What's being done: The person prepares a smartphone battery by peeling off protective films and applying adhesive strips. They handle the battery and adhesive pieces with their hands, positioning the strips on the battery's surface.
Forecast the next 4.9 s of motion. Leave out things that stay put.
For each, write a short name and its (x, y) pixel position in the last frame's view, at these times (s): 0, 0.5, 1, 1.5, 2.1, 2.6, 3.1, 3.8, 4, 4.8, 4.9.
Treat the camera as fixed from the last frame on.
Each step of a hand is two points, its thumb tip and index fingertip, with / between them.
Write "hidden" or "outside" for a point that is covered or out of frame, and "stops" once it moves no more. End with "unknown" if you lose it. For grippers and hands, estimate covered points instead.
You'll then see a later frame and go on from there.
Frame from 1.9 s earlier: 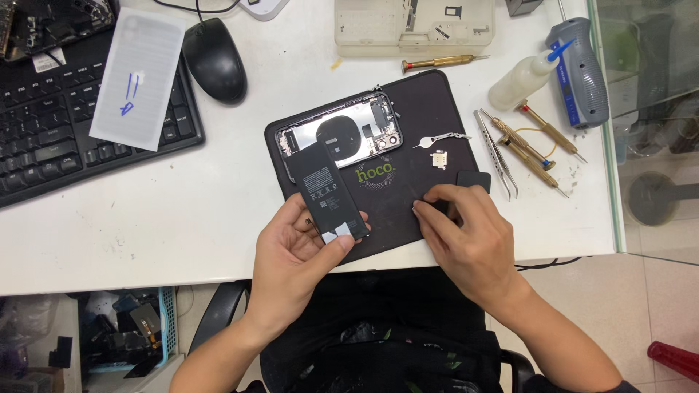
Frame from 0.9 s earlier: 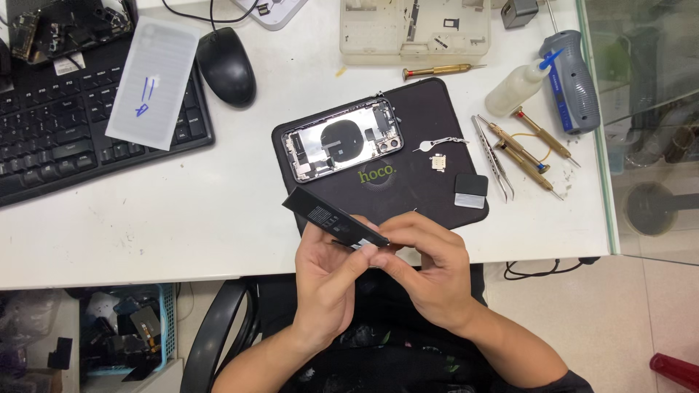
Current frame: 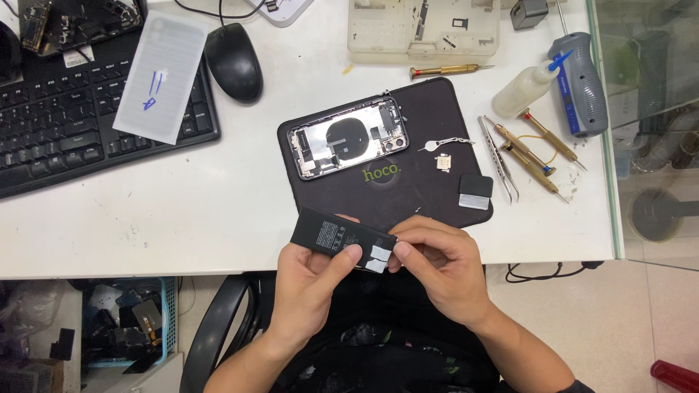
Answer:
black phone battery: (344, 240) (355, 269) (350, 289) (371, 278) (383, 281) (341, 268) (392, 266) (395, 267) (392, 262) (395, 292) (395, 291)
left hand: (354, 250)/(357, 229) (373, 277)/(364, 262) (352, 306)/(353, 303) (374, 289)/(368, 277) (380, 284)/(377, 273) (358, 296)/(379, 281) (382, 276)/(384, 260) (388, 283)/(388, 266) (386, 278)/(387, 263) (402, 304)/(402, 301) (400, 304)/(404, 298)
right hand: (397, 248)/(385, 246) (398, 277)/(399, 257) (397, 297)/(405, 280) (398, 281)/(408, 270) (395, 287)/(397, 274) (416, 279)/(412, 254) (406, 284)/(412, 268) (404, 278)/(409, 266) (404, 271)/(410, 264) (409, 294)/(420, 285) (409, 295)/(420, 286)

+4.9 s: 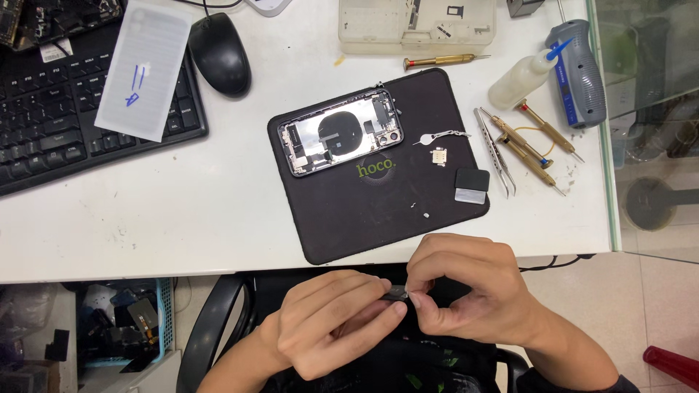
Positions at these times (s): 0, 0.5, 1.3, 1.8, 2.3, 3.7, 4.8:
black phone battery: (393, 293) (392, 296) (390, 303) (392, 310) (390, 309) (349, 292) (347, 272)
left hand: (399, 306)/(402, 300) (393, 309)/(393, 301) (392, 317)/(395, 309) (392, 330)/(398, 318) (387, 324)/(392, 316) (374, 318)/(398, 310) (374, 304)/(394, 296)
right hand: (407, 296)/(418, 287) (422, 310)/(406, 286) (412, 310)/(405, 301) (406, 313)/(406, 312) (401, 310)/(405, 310) (405, 299)/(409, 296) (399, 288)/(405, 282)

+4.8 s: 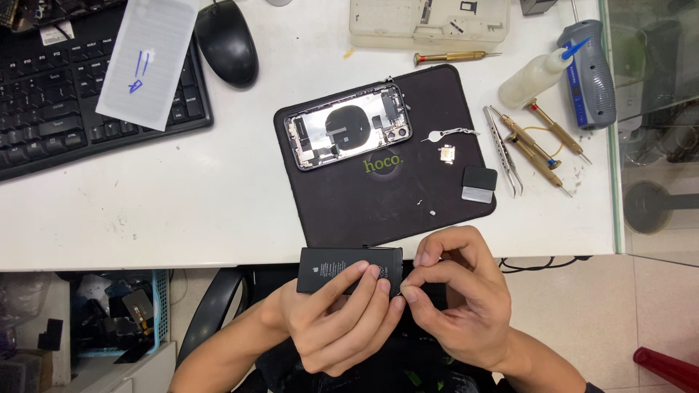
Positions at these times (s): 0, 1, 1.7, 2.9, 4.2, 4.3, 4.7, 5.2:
black phone battery: (349, 270) (357, 283) (394, 302) (391, 284) (366, 256) (368, 240) (376, 207) (372, 219)
left hand: (377, 302)/(398, 295) (379, 304)/(399, 318) (390, 304)/(375, 285) (408, 284)/(380, 260) (390, 250)/(385, 237) (395, 236)/(389, 225) (407, 180)/(401, 185) (407, 189)/(401, 194)
right hand: (402, 287)/(409, 281) (428, 280)/(427, 281) (413, 313)/(408, 289) (401, 268)/(403, 271) (409, 255)/(404, 235) (412, 246)/(407, 222) (432, 186)/(427, 174) (425, 193)/(431, 181)

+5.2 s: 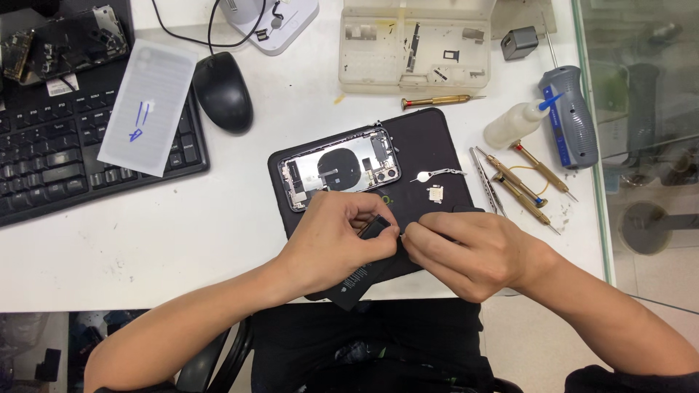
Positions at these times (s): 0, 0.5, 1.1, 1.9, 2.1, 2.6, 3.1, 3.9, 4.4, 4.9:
black phone battery: (362, 265) (359, 271) (354, 277) (353, 277) (352, 273) (335, 240) (345, 270) (361, 299) (371, 317) (373, 292)
left hand: (395, 236)/(390, 239) (395, 249)/(391, 251) (392, 260)/(392, 258) (388, 260)/(387, 260) (385, 251)/(385, 250) (356, 226)/(361, 217) (370, 273)/(374, 230) (380, 307)/(360, 237) (390, 314)/(377, 278) (385, 302)/(381, 289)
right hand: (412, 240)/(417, 230) (408, 257)/(413, 242) (406, 268)/(414, 255) (407, 275)/(415, 258) (406, 275)/(419, 261) (441, 234)/(446, 225) (441, 251)/(443, 231) (440, 293)/(444, 260) (396, 319)/(400, 304) (405, 283)/(400, 274)

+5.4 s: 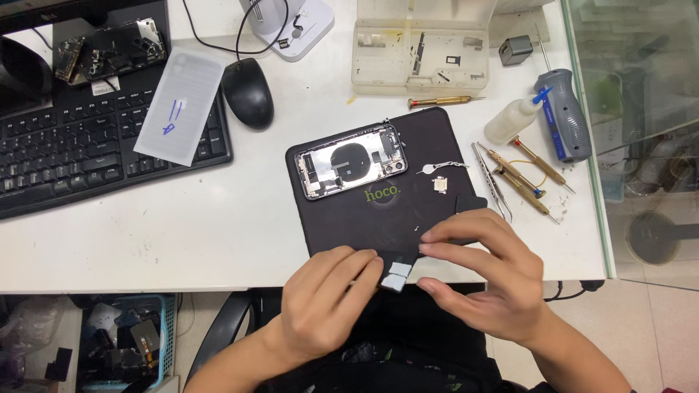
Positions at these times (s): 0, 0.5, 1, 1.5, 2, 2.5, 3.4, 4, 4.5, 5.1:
black phone battery: (384, 269) (372, 274) (386, 214) (359, 228) (318, 215) (303, 217) (200, 229) (257, 210) (372, 241) (380, 242)
black scraper with metal blade: (471, 204) (471, 204) (471, 204) (471, 204) (471, 204) (471, 204) (471, 204) (471, 204) (469, 215) (402, 260)
left hand: (380, 274)/(377, 261) (370, 283)/(381, 269) (339, 235)/(332, 197) (365, 239)/(369, 220) (322, 224)/(324, 201) (309, 226)/(307, 200) (210, 242)/(197, 209) (257, 220)/(257, 197) (373, 241)/(374, 243) (378, 251)/(355, 226)
right hand: (422, 277)/(431, 243) (409, 261)/(395, 245) (405, 226)/(400, 215) (423, 236)/(435, 223) (436, 237)/(435, 229) (415, 238)/(418, 226) (380, 234)/(377, 220) (303, 237)/(295, 227) (476, 227)/(477, 201) (411, 257)/(414, 250)

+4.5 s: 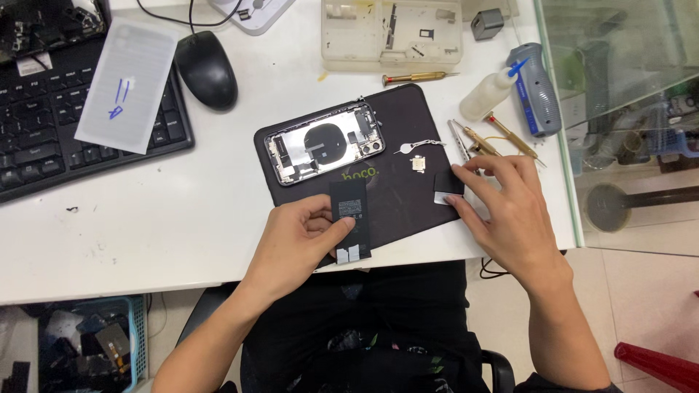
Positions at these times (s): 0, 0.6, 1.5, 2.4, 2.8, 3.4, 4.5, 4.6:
black scraper with metal blade: (449, 188) (382, 238) (377, 242) (381, 242) (381, 242) (383, 241) (420, 194) (420, 194)
left hand: (351, 221)/(352, 223) (357, 231)/(331, 206) (344, 272)/(354, 239) (345, 272)/(354, 240) (344, 272)/(355, 240) (345, 272)/(355, 239) (355, 261)/(365, 234) (352, 256)/(364, 234)
right hand: (456, 200)/(457, 172) (392, 235)/(394, 227) (386, 236)/(390, 231) (389, 238)/(392, 233) (390, 235)/(391, 231) (393, 233)/(394, 230) (384, 252)/(386, 248) (390, 252)/(393, 252)

